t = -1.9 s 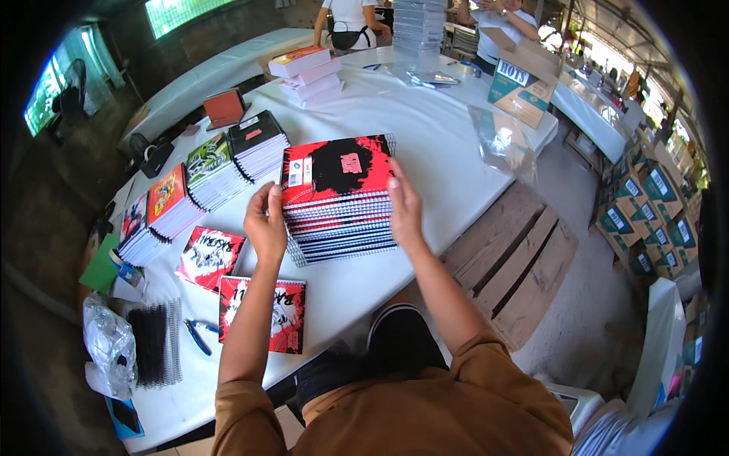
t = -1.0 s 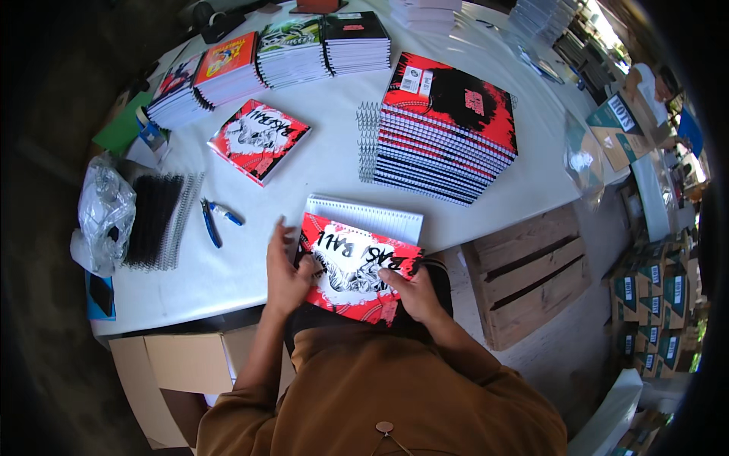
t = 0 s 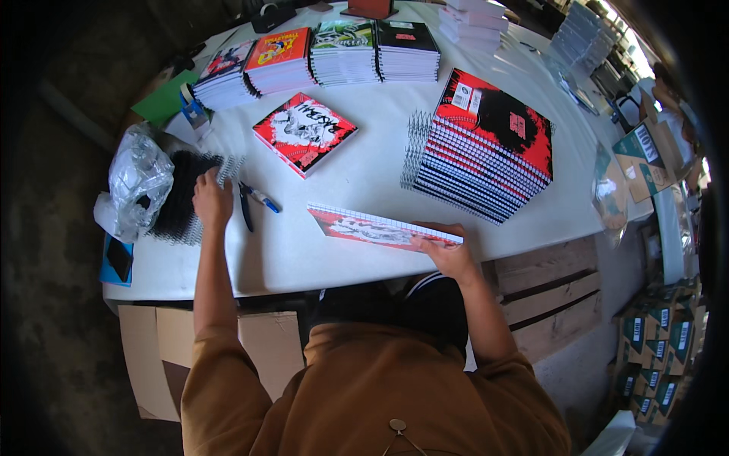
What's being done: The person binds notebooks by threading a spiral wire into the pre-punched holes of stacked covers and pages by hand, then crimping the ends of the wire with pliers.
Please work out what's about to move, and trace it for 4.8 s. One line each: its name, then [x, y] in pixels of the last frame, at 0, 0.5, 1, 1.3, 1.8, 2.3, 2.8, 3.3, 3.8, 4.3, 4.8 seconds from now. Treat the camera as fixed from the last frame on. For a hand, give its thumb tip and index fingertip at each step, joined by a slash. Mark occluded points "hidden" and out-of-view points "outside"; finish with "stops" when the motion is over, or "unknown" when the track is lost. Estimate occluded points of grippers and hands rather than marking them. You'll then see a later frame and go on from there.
red baseball notebook: [382, 230] [390, 224] [390, 222] [389, 229] [399, 227] [384, 237] [397, 252] [395, 263] [394, 265] [348, 274] [399, 241]
black spiral wire: hidden [241, 178] [282, 205] [274, 208] [281, 170] [276, 182] [300, 194] [311, 200] [316, 215] [318, 191] [320, 169]
left hand: [232, 181]/[224, 172] [241, 174]/[243, 169] [310, 187]/[305, 206] [309, 178]/[303, 196] [324, 192]/[327, 171] [324, 212]/[311, 163] [349, 274]/[323, 216] [372, 283]/[343, 219] [376, 256]/[309, 179] [366, 146]/[364, 113] [390, 183]/[363, 179]
right hand: [414, 239]/[410, 224] [423, 233]/[420, 216] [422, 232]/[423, 218] [424, 237]/[417, 221] [416, 244]/[415, 223] [404, 257]/[396, 231] [417, 267]/[409, 247] [409, 274]/[404, 257] [403, 274]/[400, 253] [374, 288]/[356, 274] [414, 248]/[410, 228]

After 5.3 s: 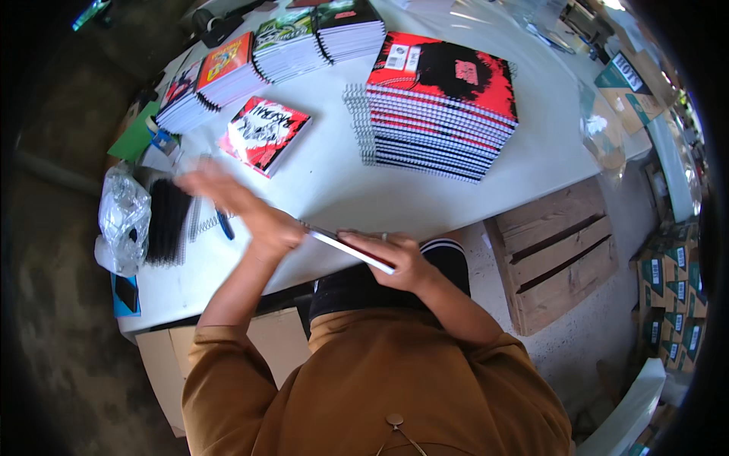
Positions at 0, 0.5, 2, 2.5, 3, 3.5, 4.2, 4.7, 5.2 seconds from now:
red baseball notebook: [347, 249] [359, 239] [376, 248] outside [446, 67] [435, 66] stops
black spiral wire: [245, 213] [281, 203] [338, 222] outside [463, 39] hidden hidden hidden hidden
red baseball notebook: [264, 132] [264, 132] [264, 132] [264, 132] [264, 132] [253, 135] [282, 143] [276, 162] [288, 166]
left hand: [314, 244]/[257, 186] [376, 302]/[366, 249] [380, 244]/[385, 214] [381, 32]/[374, 9] [365, 63]/[361, 79] [303, 141]/[285, 125] [317, 171]/[314, 159] [234, 169]/[213, 153] [246, 169]/[243, 157]
right hand: [370, 249]/[352, 231] [371, 250]/[358, 228] [371, 245]/[365, 224] [513, 102]/[548, 100] [508, 104]/[505, 94] [476, 193]/[507, 178] [324, 134]/[320, 139] [314, 149]/[310, 144] [313, 155]/[310, 154]

